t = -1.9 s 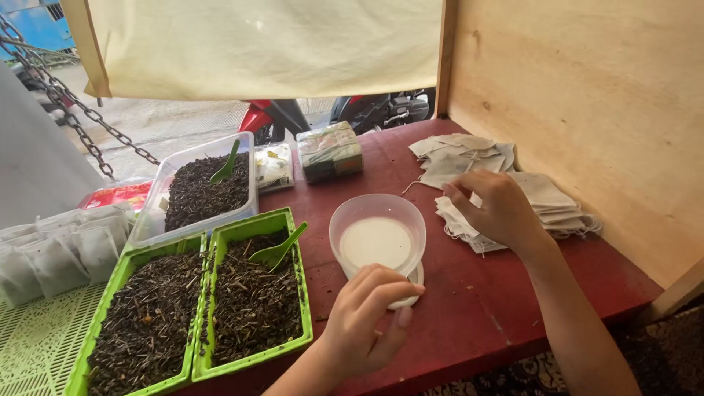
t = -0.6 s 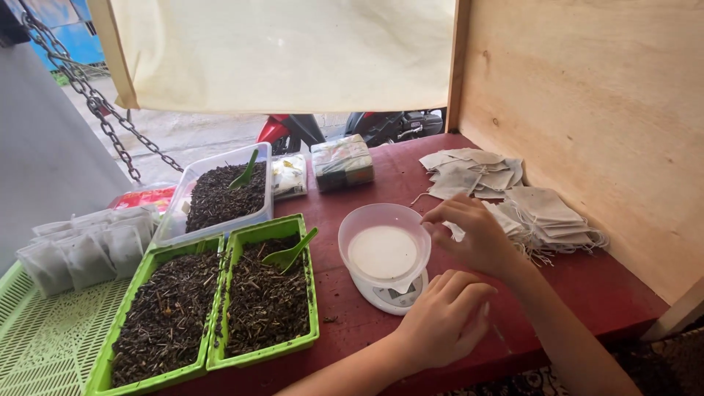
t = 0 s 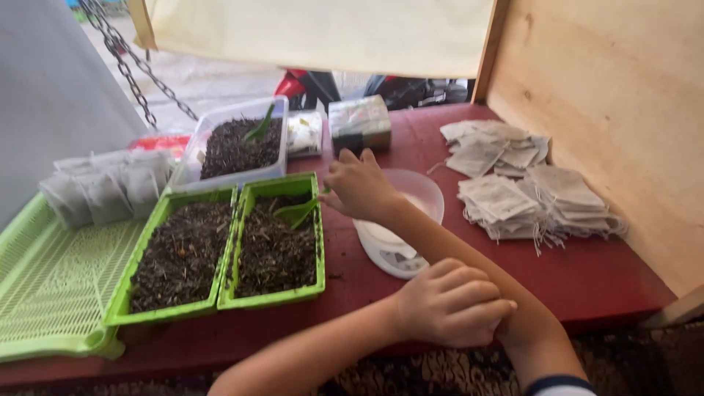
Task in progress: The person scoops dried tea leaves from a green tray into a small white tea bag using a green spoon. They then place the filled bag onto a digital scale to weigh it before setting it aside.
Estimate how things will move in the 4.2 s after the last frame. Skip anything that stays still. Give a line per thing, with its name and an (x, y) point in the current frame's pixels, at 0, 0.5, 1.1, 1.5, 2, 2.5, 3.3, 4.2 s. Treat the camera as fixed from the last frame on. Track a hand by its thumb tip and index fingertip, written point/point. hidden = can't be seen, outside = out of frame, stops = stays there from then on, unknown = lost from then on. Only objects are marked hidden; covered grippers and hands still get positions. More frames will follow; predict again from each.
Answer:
green plastic spoon: (301, 210) (302, 207) (290, 209) (280, 236) (271, 253) (273, 224) (285, 203) (281, 215)
left hand: (498, 324)/(511, 304) (475, 304)/(485, 286) (258, 189)/(262, 187) (240, 191)/(245, 191) (234, 195)/(237, 191) (241, 197)/(242, 196) stops
right hand: (317, 202)/(334, 191) (313, 202)/(318, 193) (297, 199)/(299, 195) (291, 220)/(290, 219) (279, 247)/(270, 246) (293, 231)/(272, 219) (289, 204)/(286, 199) (283, 206)/(290, 206)

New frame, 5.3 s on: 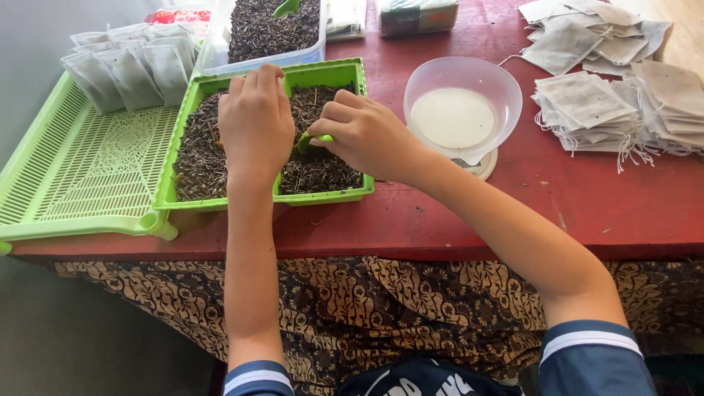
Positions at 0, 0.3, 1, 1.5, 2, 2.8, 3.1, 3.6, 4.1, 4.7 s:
green plastic spoon: (310, 141) (319, 125) (331, 122) (337, 126) (344, 106) (338, 118) (338, 131) stops
left hand: (279, 83)/(280, 82) (280, 83)/(280, 82) (280, 84)/(281, 83) (281, 84)/(281, 83) (281, 85)/(281, 83) (282, 86)/(281, 83) (280, 91)/(283, 83) (268, 89)/(264, 55) (559, 181)/(593, 174) (584, 181)/(591, 145)
right hand: (314, 139)/(316, 134) (330, 124)/(318, 116) (331, 119)/(336, 118) (333, 115)/(360, 128) (349, 86)/(354, 106) (335, 107)/(337, 79) (330, 108)/(324, 56) (473, 48)/(470, 47) (592, 111)/(603, 103) (587, 121)/(584, 115)

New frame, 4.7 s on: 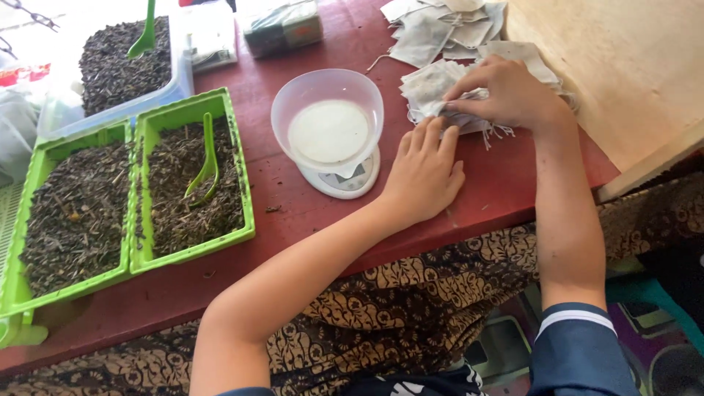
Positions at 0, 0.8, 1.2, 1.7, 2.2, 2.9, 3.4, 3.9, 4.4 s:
small white drawstring tea bag: (436, 87) (435, 91) (413, 49) outside (237, 70) (236, 103) (233, 74) (239, 90) (248, 88)
left hand: (459, 166)/(455, 131) (453, 166)/(454, 136) (462, 122)/(476, 116) (268, 25)/(260, 28) (223, 97)/(223, 101) (218, 92)/(216, 96) (229, 94)/(223, 100) (206, 86)/(193, 90) (233, 91)/(222, 97)
right hand: (449, 109)/(447, 103) (456, 83)/(450, 77) (441, 25)/(440, 30) (283, 8)/(265, 7) (238, 103)/(225, 87) (233, 91)/(237, 88) (242, 83)/(246, 89) (257, 85)/(266, 92) (243, 91)/(271, 97)

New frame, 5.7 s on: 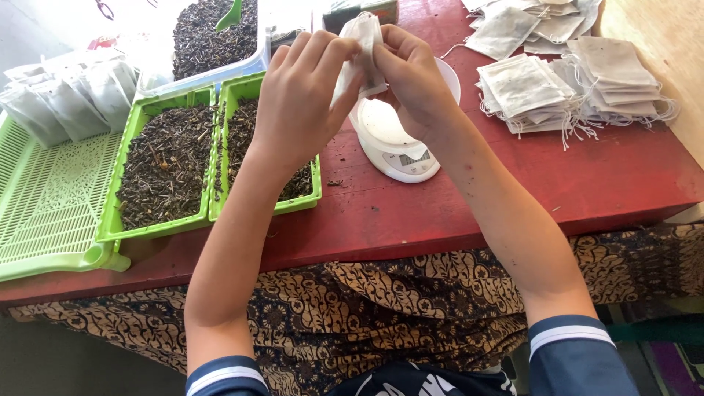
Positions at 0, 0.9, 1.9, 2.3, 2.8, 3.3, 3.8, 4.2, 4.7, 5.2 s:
small white drawstring tea bag: (362, 53) (350, 50) (334, 40) (339, 26) (347, 28) (332, 20) (354, 26) (345, 31) (354, 51) (338, 40)
left hand: (361, 71)/(353, 56) (330, 41)/(325, 52) (295, 26)/(310, 16) (336, 32)/(308, 15) (307, 30)/(303, 47) (305, 23)/(304, 33) (316, 34)/(317, 39) (325, 34)/(324, 43) (340, 46)/(344, 19) (329, 30)/(319, 34)
right hand: (369, 50)/(363, 51) (357, 40)/(362, 37) (331, 58)/(346, 64) (338, 52)/(350, 53) (344, 41)/(360, 42) (347, 38)/outside (367, 35)/(348, 27) (364, 31)/(354, 38) (360, 36)/(354, 51) (359, 40)/(353, 49)

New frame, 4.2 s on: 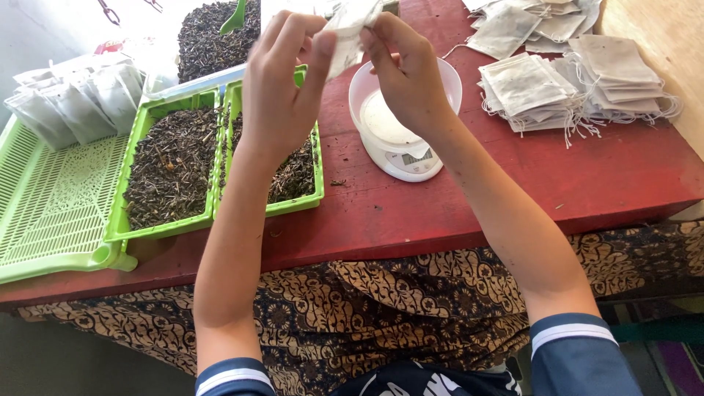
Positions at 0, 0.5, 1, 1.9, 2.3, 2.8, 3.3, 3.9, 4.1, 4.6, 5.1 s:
small white drawstring tea bag: (348, 33) (356, 52) (341, 41) (329, 46) (321, 46) (249, 119) (272, 123) (261, 125) (256, 123) (231, 124) (221, 121)
left hand: (328, 36)/(326, 45) (342, 47)/(346, 21) (331, 32)/(321, 36) (294, 18)/(318, 5) (302, 19)/(297, 19) (238, 107)/(254, 118) (259, 105)/(279, 105) (272, 105)/(273, 108) (264, 101)/(267, 104) (236, 100)/(242, 100) (222, 97)/(226, 97)
right hand: (366, 32)/(356, 40) (362, 37)/(356, 52) (361, 41)/(355, 50) (370, 24)/(355, 23) (353, 38)/(351, 49) (365, 26)/(352, 43) (342, 60)/(353, 61) unknown

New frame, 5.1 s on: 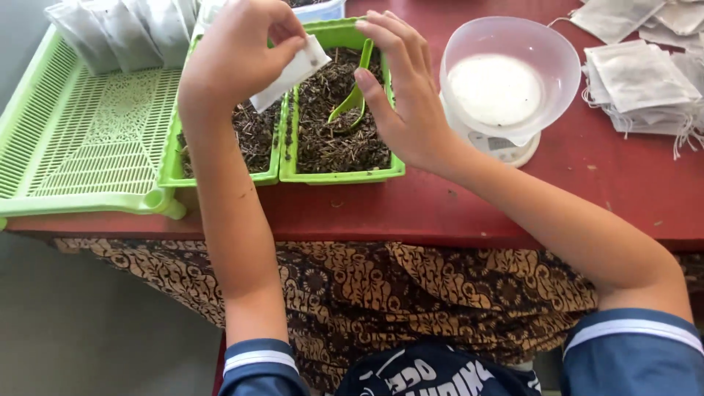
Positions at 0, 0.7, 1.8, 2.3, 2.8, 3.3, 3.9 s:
green plastic spoon: (355, 91) (355, 91) (355, 91) (351, 84) (344, 86) (351, 42) (358, 64)
small white drawstring tea bag: (292, 72) (289, 69) (294, 72) (298, 74) (297, 75) (296, 73) (303, 60)
right hand: (359, 69)/(356, 26) (417, 51)/(412, 21) (386, 31)/(388, 15) (348, 48)/(354, 40) (337, 82)/(342, 78) (356, 42)/(352, 34) (357, 57)/(358, 58)

